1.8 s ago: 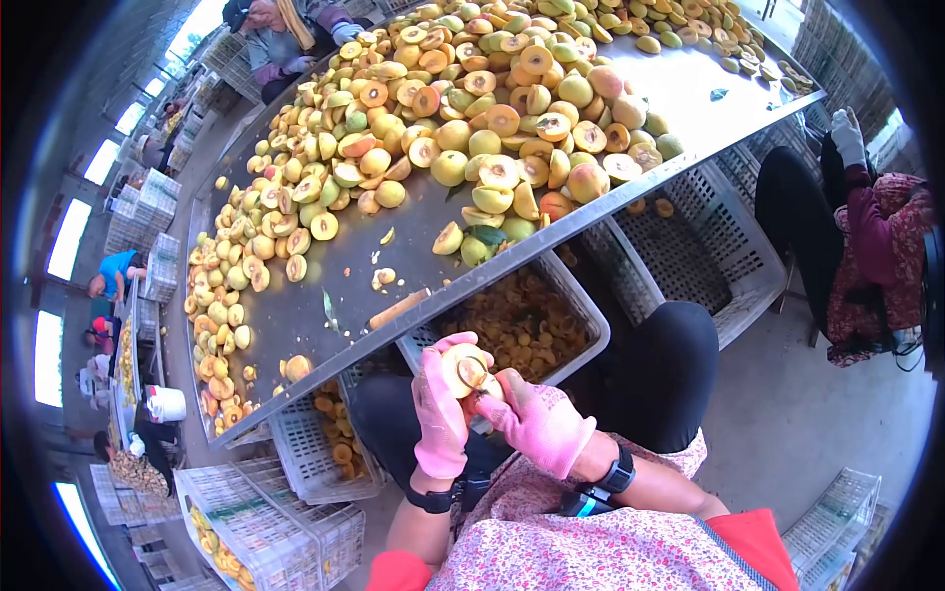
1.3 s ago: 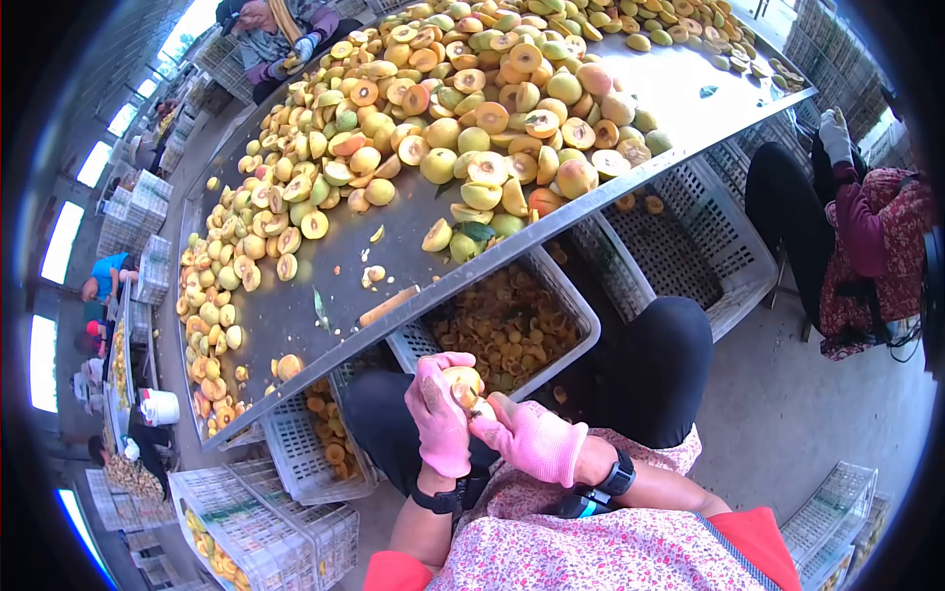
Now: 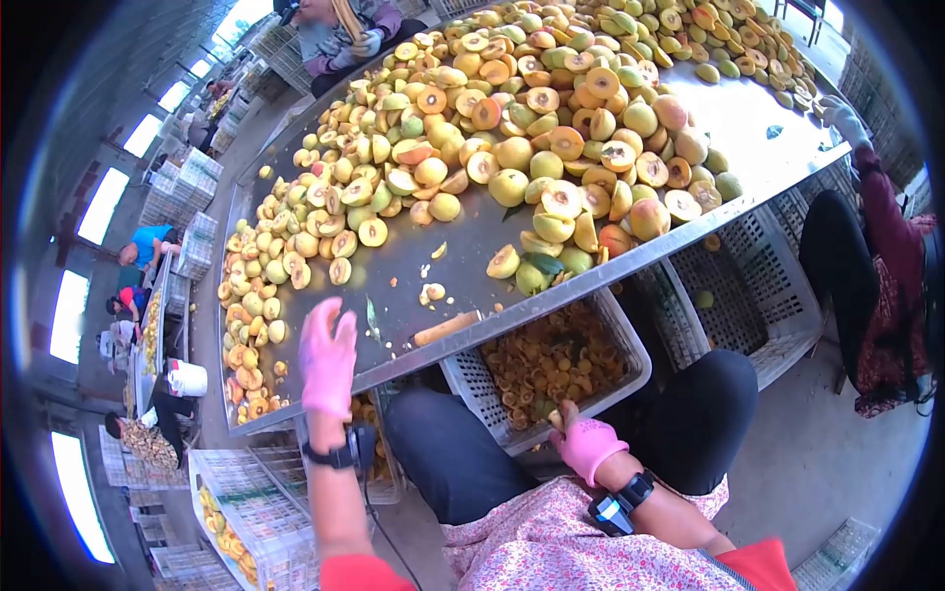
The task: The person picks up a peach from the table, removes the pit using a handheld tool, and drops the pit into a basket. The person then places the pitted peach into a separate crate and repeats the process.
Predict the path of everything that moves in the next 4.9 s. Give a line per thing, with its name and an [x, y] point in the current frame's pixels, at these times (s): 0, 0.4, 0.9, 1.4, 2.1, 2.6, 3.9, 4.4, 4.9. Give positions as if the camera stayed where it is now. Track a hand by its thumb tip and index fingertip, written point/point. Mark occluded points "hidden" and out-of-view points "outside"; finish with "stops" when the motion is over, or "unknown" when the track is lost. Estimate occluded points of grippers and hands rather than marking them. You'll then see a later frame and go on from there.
metal loop pitting tool: [555, 418] [552, 422] [536, 415] [535, 441] [543, 444] [535, 442] [529, 447] stops
yellow peach half: [372, 232] [377, 236] [473, 381] [513, 430] [524, 435] [525, 434] [523, 436] [528, 437] [533, 439]
left hand: [347, 316]/[335, 306] [383, 251]/[369, 229] [493, 389]/[479, 347] [534, 430]/[515, 399] [534, 452]/[528, 419] [505, 409]/[527, 405] [477, 410]/[530, 419] [478, 403]/[536, 418] [484, 398]/[535, 430]
right hand: [554, 435]/[568, 410] [549, 438]/[560, 424] [531, 439]/[538, 412] [530, 461]/[544, 450] [540, 458]/[545, 456] [528, 456]/[535, 448] [528, 453]/[526, 476] [525, 464]/[530, 482] [530, 460]/[531, 486]

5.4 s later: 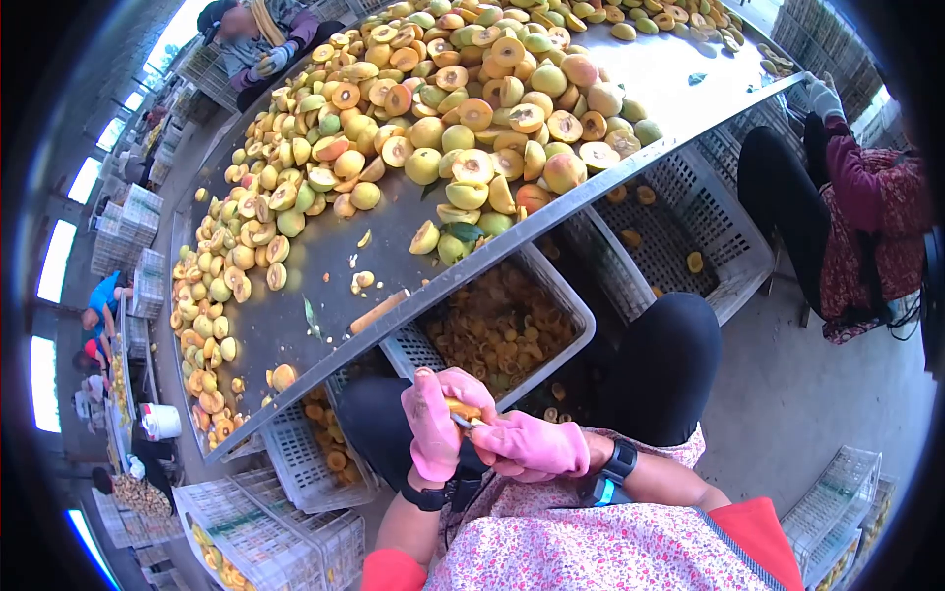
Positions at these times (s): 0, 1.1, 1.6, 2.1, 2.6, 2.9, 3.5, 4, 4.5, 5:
metal loop pitting tool: [471, 423] [521, 376] [505, 351] [482, 389] [486, 403] [481, 401] [471, 421] [462, 421] [470, 408] [477, 422]
yellow peach half: [422, 165] [424, 159] [400, 272] [454, 376] [462, 393] [458, 388] [421, 417] [435, 416] [443, 403] [452, 418]
left hand: [421, 367]/[473, 410] [421, 188]/[424, 149] [360, 264]/[407, 235] [406, 359]/[452, 326] [428, 366]/[458, 348] [417, 366]/[458, 346] [401, 427]/[425, 373] [400, 380]/[458, 386] [410, 375]/[459, 370] [416, 381]/[468, 388]
right hand: [476, 426]/[489, 460] [521, 390]/[532, 379] [501, 372]/[509, 360] [477, 412]/[496, 392] [484, 420]/[506, 407] [477, 422]/[499, 407] [462, 445]/[482, 428] [462, 444]/[470, 412] [467, 432]/[474, 388] [475, 443]/[487, 417]

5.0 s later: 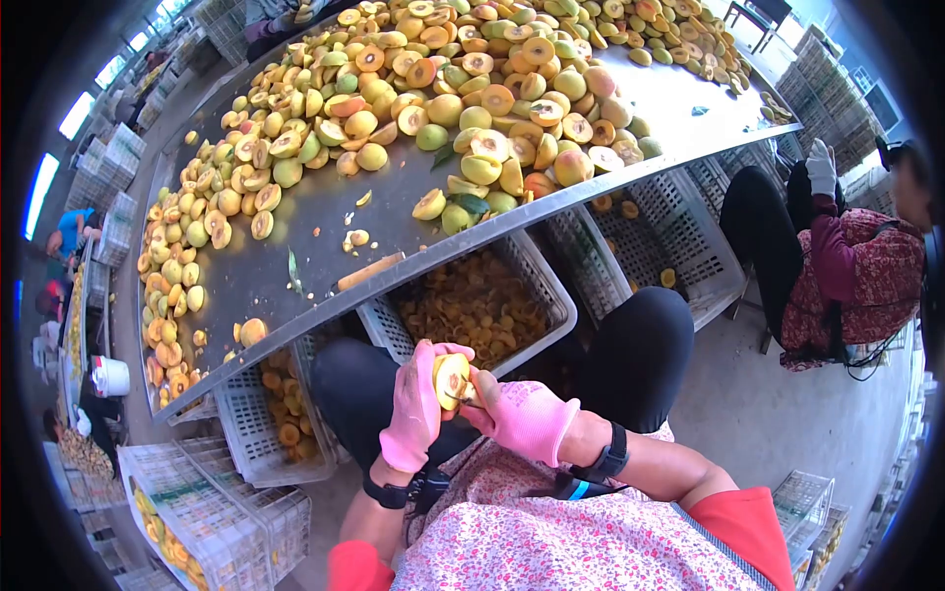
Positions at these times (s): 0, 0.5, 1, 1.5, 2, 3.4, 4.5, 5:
metal loop pitting tool: [467, 392] [452, 385] [443, 400] [442, 401] [442, 398] [507, 350] [523, 312] [487, 339]
yellow peach half: [450, 380] [435, 361] [430, 378] [430, 380] [430, 373] [254, 398] hidden hidden
yellow-orange peach half: [489, 146] [489, 146] [489, 146] [489, 146] [489, 146] [489, 146] [465, 183] [476, 314]
left hand: [416, 338]/[464, 354] [411, 348]/[430, 341] [392, 338]/[445, 366] [374, 340]/[440, 368] [371, 337]/[442, 363] [230, 373]/[232, 366] [482, 166]/[476, 168] [435, 288]/[476, 289]
right hand: [464, 413]/[477, 388] [442, 402]/[461, 395] [437, 417]/[447, 419] [438, 417]/[449, 437] [439, 412]/[456, 436] [507, 371]/[517, 344] [518, 335]/[522, 321] [480, 357]/[495, 339]

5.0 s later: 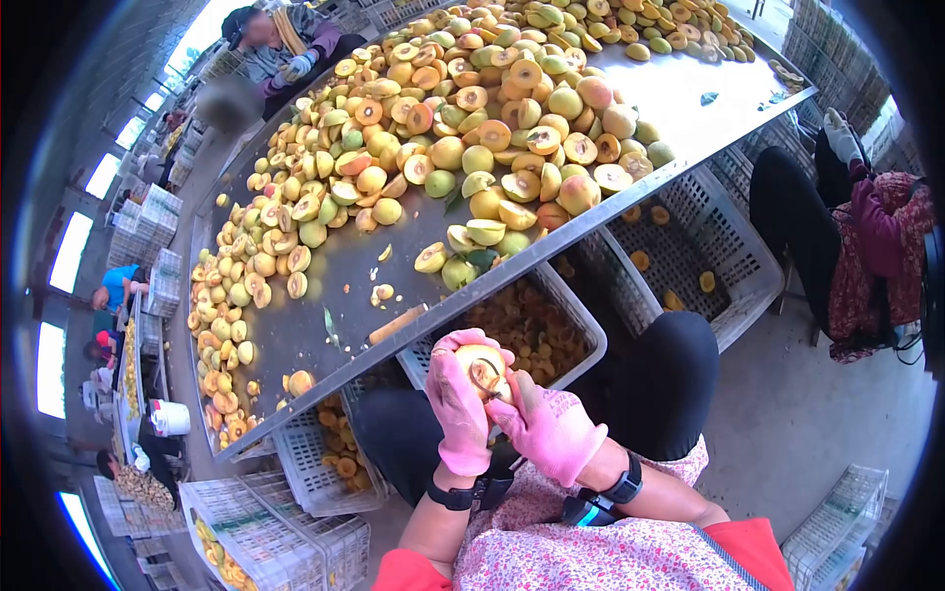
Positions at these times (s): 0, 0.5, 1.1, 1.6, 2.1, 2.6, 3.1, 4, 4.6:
metal loop pitting tool: [498, 387] [494, 406] [497, 403] [497, 427] [500, 433] [498, 389] [504, 368] [493, 391] [496, 392]
yellow-orange peach half: [478, 369] [482, 385] [486, 379] [488, 409] [477, 399] [459, 373] [486, 364] [462, 353] [450, 344]
left hand: [433, 353]/[480, 343] [447, 365]/[485, 361] [448, 354]/[490, 353] [453, 373]/[501, 399] [430, 357]/[492, 375] [454, 368]/[451, 347] [463, 363]/[465, 332] [453, 350]/[453, 330] [428, 351]/[435, 324]
right hand: [490, 406]/[507, 386] [490, 418]/[493, 415] [493, 414]/[500, 433] [503, 427]/[507, 463] [513, 426]/[514, 463] [494, 403]/[504, 412] [489, 389]/[494, 362] [487, 402]/[502, 399] [497, 411]/[512, 397]

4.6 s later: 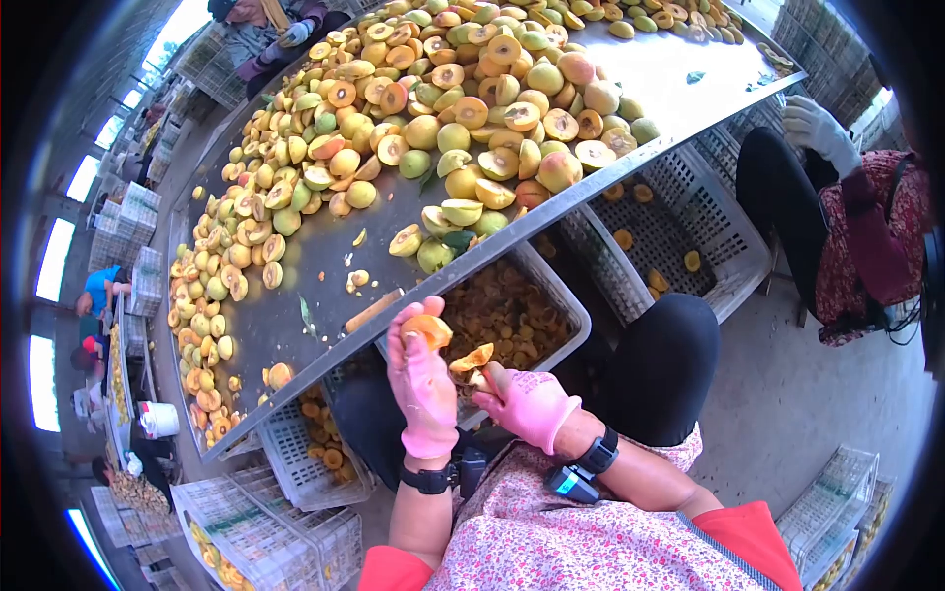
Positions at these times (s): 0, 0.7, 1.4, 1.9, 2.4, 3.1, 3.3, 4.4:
metal loop pitting tool: [477, 378] [513, 367] [484, 374] [456, 401] [464, 409] [465, 415] [469, 407] [491, 326]
yellow peach half: [437, 220] [433, 213] [392, 355] [426, 394] [437, 398] [449, 398] [457, 388] [437, 370]
left hand: [403, 339]/[410, 310] [446, 230]/[426, 227] [359, 323]/[390, 317] [373, 376]/[428, 362] [385, 379]/[441, 371] [421, 348]/[471, 391] [417, 336]/[465, 374] [411, 362]/[421, 329]
right hand: [479, 398]/[494, 383] [512, 383]/[527, 375] [476, 401]/[489, 378] [450, 424]/[475, 408] [458, 429]/[479, 417] [465, 423]/[479, 453] [470, 413]/[479, 444] [467, 351]/[472, 360]

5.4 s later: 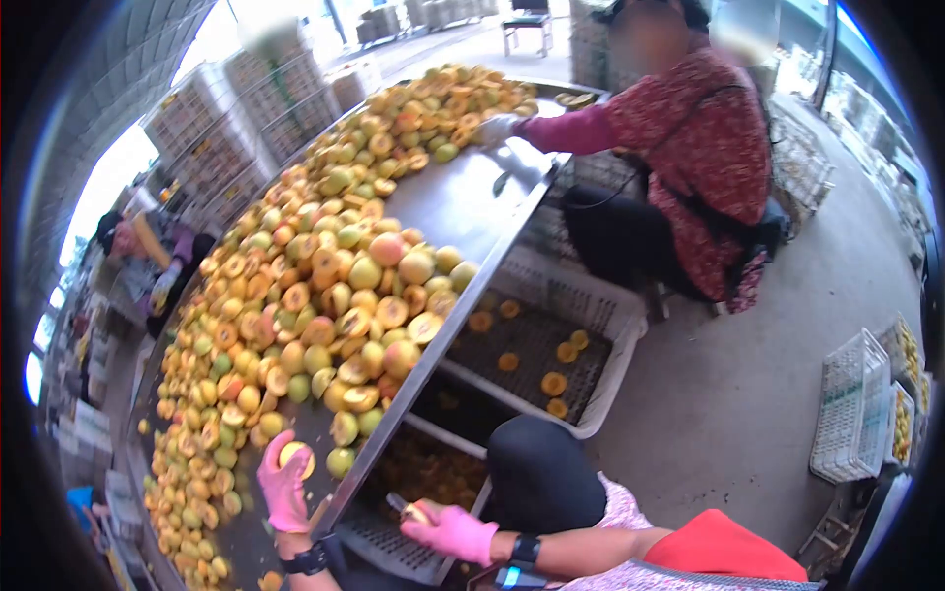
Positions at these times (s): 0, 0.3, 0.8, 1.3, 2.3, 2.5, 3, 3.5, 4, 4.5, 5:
metal loop pitting tool: [409, 511] [409, 499] [371, 530] [373, 555] [376, 562] [390, 563] [420, 526] [414, 533] [385, 541] [390, 550] [410, 558]
yellow peach half: [297, 460] [341, 510] [341, 528] [335, 548] [353, 555] [354, 541] hidden hidden hidden hidden hidden
green-skinned peach half: [341, 462] [341, 462] [341, 462] [341, 462] [341, 462] [341, 462] [341, 462] [338, 456] [367, 536] [376, 546] [392, 549]
left hand: [303, 454]/[293, 439] [316, 492]/[344, 486] [316, 519]/[349, 509] [303, 543]/[347, 531] [309, 529]/[354, 539] [319, 523]/[352, 523] [264, 584]/[263, 582] [342, 454]/[331, 446] [329, 526]/[365, 511] [334, 538]/[372, 527] [347, 526]/[401, 535]
right hand: [403, 527]/[410, 521] [404, 519]/[408, 509] [374, 548]/[383, 530] [370, 568]/[389, 559] [377, 567]/[395, 582] [392, 575]/[402, 574] [426, 540]/[424, 516] [420, 547]/[429, 532] [390, 559]/[403, 543] [392, 567]/[404, 548] [407, 573]/[424, 562]

